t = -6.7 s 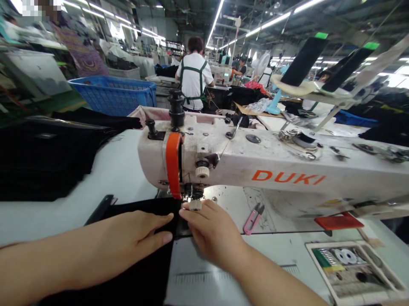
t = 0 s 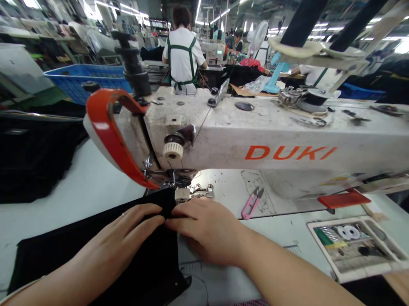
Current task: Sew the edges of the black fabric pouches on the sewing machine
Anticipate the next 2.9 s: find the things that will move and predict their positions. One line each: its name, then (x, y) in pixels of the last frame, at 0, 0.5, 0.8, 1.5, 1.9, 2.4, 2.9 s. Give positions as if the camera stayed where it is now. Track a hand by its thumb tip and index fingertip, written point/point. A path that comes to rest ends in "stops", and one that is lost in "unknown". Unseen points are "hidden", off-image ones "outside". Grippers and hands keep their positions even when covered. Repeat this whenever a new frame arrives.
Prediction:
black fabric pouch: (102, 251) (113, 250) (118, 249) (99, 253) (98, 249) (112, 208) (116, 183)
left hand: (139, 234)/(163, 222) (150, 222)/(173, 226) (155, 220)/(178, 218) (158, 288)/(175, 254) (160, 285)/(174, 258) (161, 231)/(175, 219) (161, 204)/(174, 200)
right hand: (181, 232)/(170, 228) (171, 257)/(179, 256) (171, 248)/(178, 252) (190, 288)/(176, 293) (177, 276)/(169, 255) (184, 232)/(172, 224) (191, 211)/(180, 207)

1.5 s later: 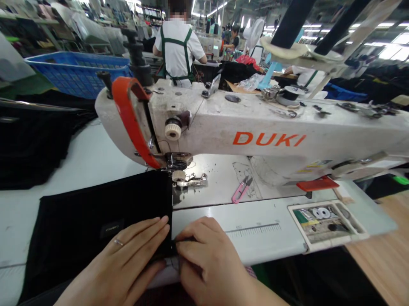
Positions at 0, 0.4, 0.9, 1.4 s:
black fabric pouch: (102, 229) (101, 226) (112, 192) (115, 170)
left hand: (156, 261)/(172, 231) (158, 258)/(171, 235) (159, 212)/(171, 203) (158, 190)/(170, 187)
right hand: (186, 258)/(173, 262) (174, 249)/(166, 232) (180, 215)/(169, 208) (187, 196)/(176, 193)

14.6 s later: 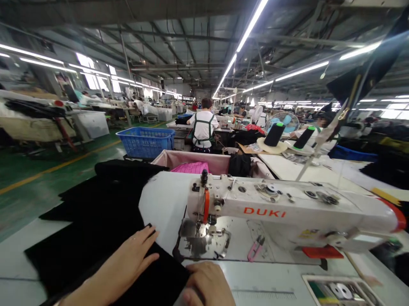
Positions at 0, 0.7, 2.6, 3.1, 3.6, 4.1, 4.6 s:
black fabric pouch: (137, 276) (131, 288) (151, 304) (124, 299) (155, 260) (157, 252) (158, 253)
left hand: (158, 252)/(160, 233) (146, 253)/(147, 252) unknown

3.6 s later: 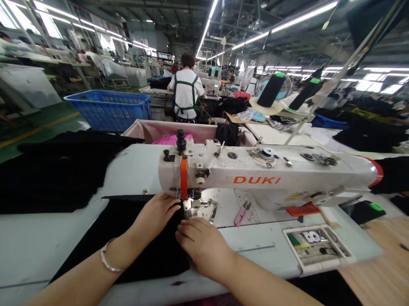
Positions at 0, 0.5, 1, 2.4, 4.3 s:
black fabric pouch: (131, 241) (132, 233) (133, 234) (135, 230) (141, 214)
left hand: (177, 205)/(180, 203) (175, 214)/(182, 206) (174, 212)/(183, 206) (149, 238)/(155, 226) (166, 238)/(173, 233)
right hand: (180, 245)/(172, 236) (179, 250)/(170, 235) (180, 251)/(172, 236) (174, 274)/(174, 276) (185, 255)/(178, 262)

